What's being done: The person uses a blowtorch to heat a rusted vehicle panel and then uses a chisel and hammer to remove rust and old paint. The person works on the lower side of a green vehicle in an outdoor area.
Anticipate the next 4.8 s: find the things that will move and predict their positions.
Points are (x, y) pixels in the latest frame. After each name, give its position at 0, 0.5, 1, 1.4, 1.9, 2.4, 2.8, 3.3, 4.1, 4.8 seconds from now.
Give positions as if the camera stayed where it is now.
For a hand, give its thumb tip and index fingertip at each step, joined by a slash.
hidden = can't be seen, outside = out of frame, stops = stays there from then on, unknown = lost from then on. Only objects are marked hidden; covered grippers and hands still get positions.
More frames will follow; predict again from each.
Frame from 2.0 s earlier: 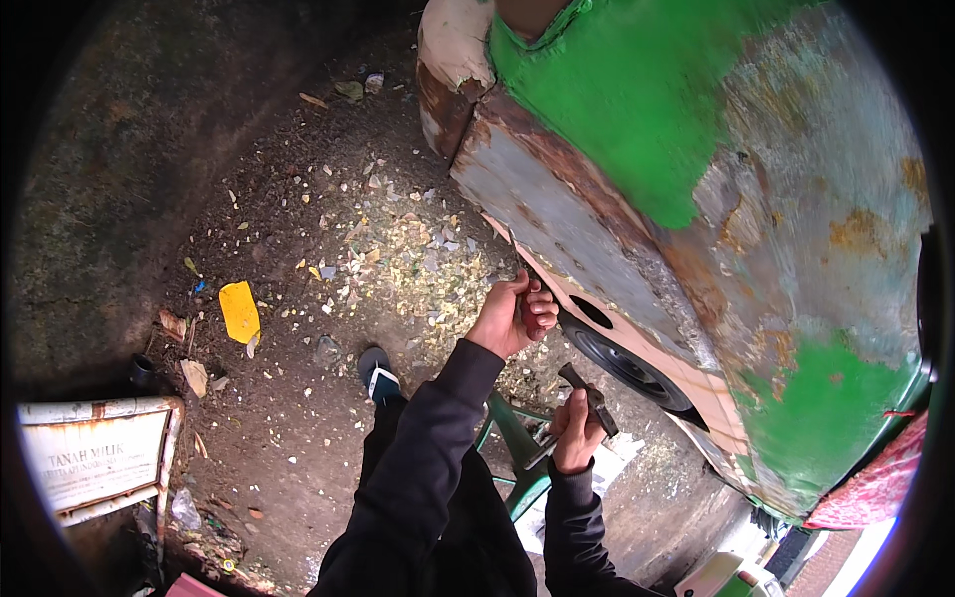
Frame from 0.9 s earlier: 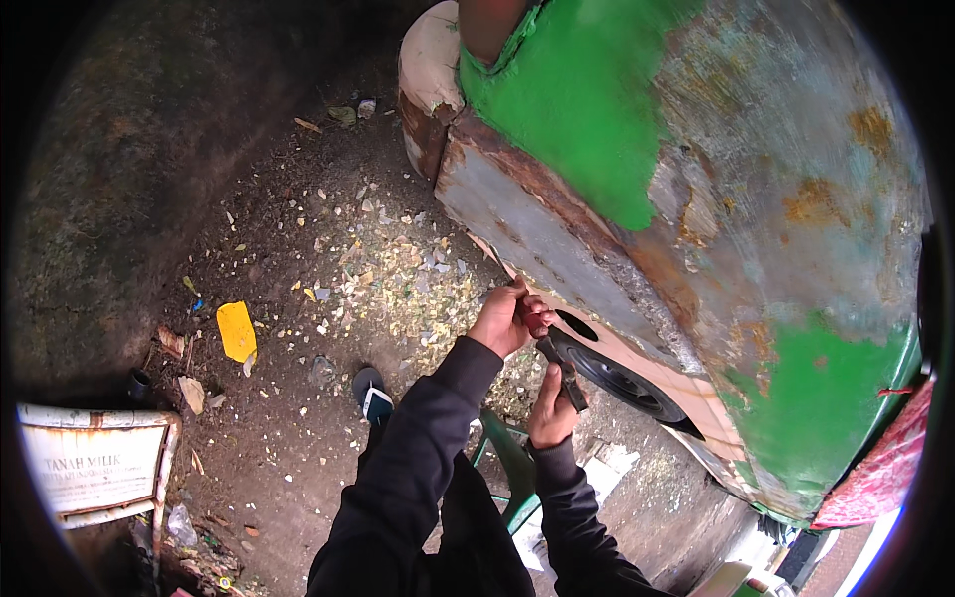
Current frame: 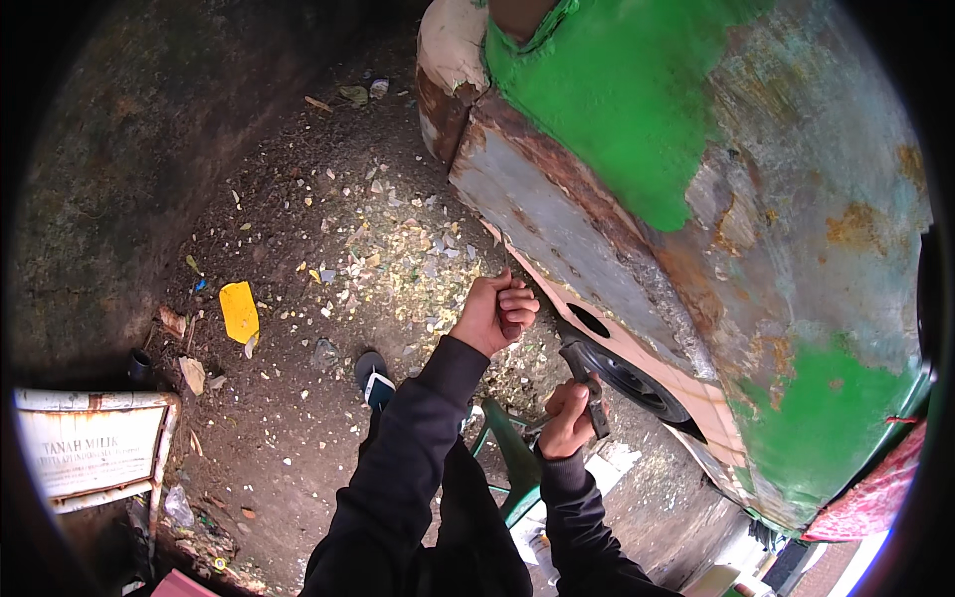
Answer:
hammer with dark handle: (588, 388) (578, 383) (580, 395) (569, 391) (553, 372) (566, 369) (566, 381) (576, 390) (581, 399) (586, 403)
red-handled screwdriver (chisel): (510, 287) (511, 288) (523, 285) (527, 287) (522, 281) (522, 280) (513, 287) (517, 288) (523, 295) (537, 287)
left hand: (512, 266)/(511, 283) (513, 268)/(515, 285) (522, 269)/(526, 286) (529, 265)/(529, 282) (528, 263)/(525, 282) (517, 257)/(515, 278) (514, 268)/(517, 288) (514, 268)/(513, 286) (523, 276)/(527, 298) (532, 265)/(533, 284)
right hand: (575, 383)/(562, 394) (560, 375)/(556, 387) (564, 391)/(557, 399) (538, 382)/(550, 393) (541, 367)/(548, 377) (545, 361)/(552, 368) (550, 372)/(552, 381) (559, 383)/(553, 396) (578, 395)/(567, 394) (551, 378)/(572, 377)

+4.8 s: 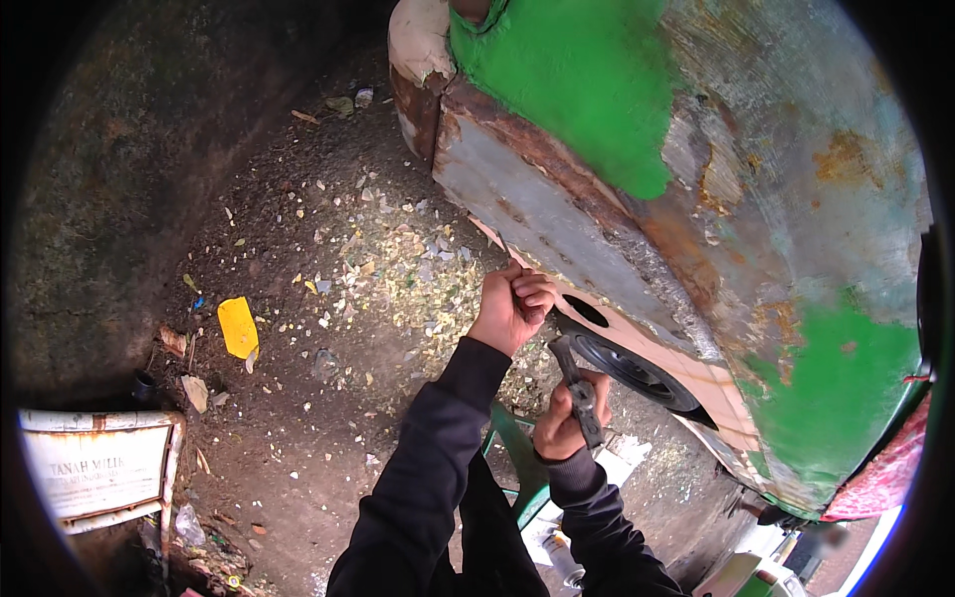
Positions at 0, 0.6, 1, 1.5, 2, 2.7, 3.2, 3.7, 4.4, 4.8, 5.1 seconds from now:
hammer with dark handle: (579, 391) (566, 367) (572, 364) (574, 361) (563, 361) (562, 360) (563, 360) (569, 360) (558, 352) (506, 341) (440, 313)
red-handled screwdriver (chisel): (521, 278) (501, 274) (499, 272) (506, 282) (477, 263) (472, 264) (465, 260) (467, 278) (454, 276) (442, 264) (430, 246)
left hand: (514, 256)/(516, 274) (497, 256)/(498, 273) (500, 257)/(504, 270) (504, 263)/(509, 282) (476, 246)/(478, 265) (472, 245)/(475, 267) (461, 243)/(470, 259) (463, 252)/(475, 267) (454, 252)/(461, 270) (446, 241)/(453, 254) (434, 226)/(436, 236)
right hand: (539, 368)/(562, 365) (546, 361)/(555, 361) (555, 360)/(558, 363) (557, 355)/(560, 349) (545, 356)/(547, 354) (545, 358)/(543, 362) (546, 357)/(542, 362) (552, 357)/(547, 363) (542, 352)/(539, 357) (489, 342)/(496, 346) (424, 321)/(434, 315)

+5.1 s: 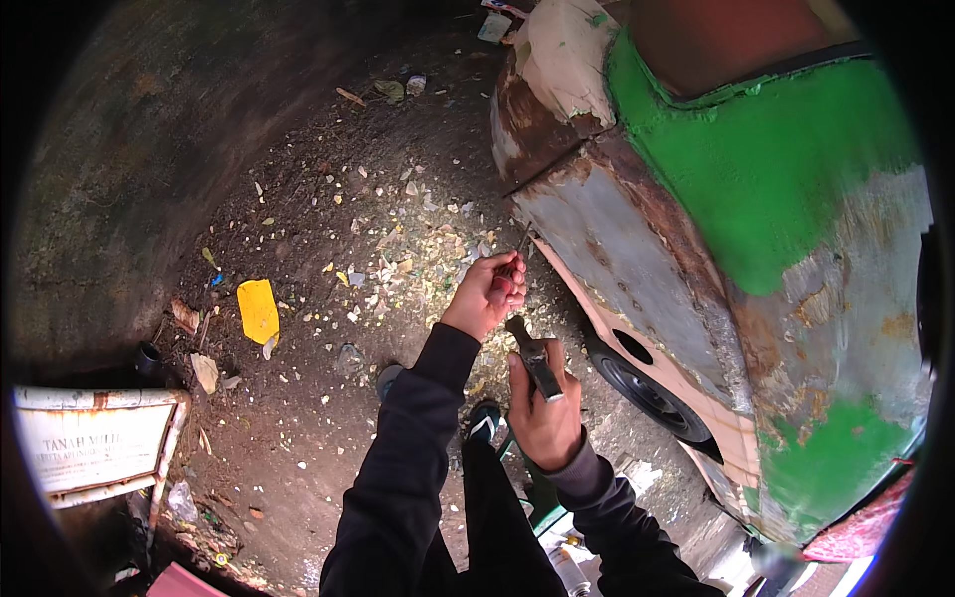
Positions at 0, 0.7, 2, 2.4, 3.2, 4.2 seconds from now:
hammer with dark handle: (533, 355) (484, 299) (490, 321) (496, 339) (535, 333) (550, 243)
red-handled screwdriver (chisel): (507, 270) (515, 255) (503, 266) (497, 272) (492, 249) (485, 207)
left hand: (514, 250)/(516, 262) (521, 235)/(520, 242) (514, 244)/(511, 258) (510, 260)/(507, 282) (490, 246)/(507, 239) (505, 213)/(507, 210)
right hand: (515, 362)/(527, 357) (490, 321)/(499, 306) (504, 352)/(505, 315) (502, 373)/(498, 326) (527, 359)/(525, 333) (545, 270)/(543, 284)

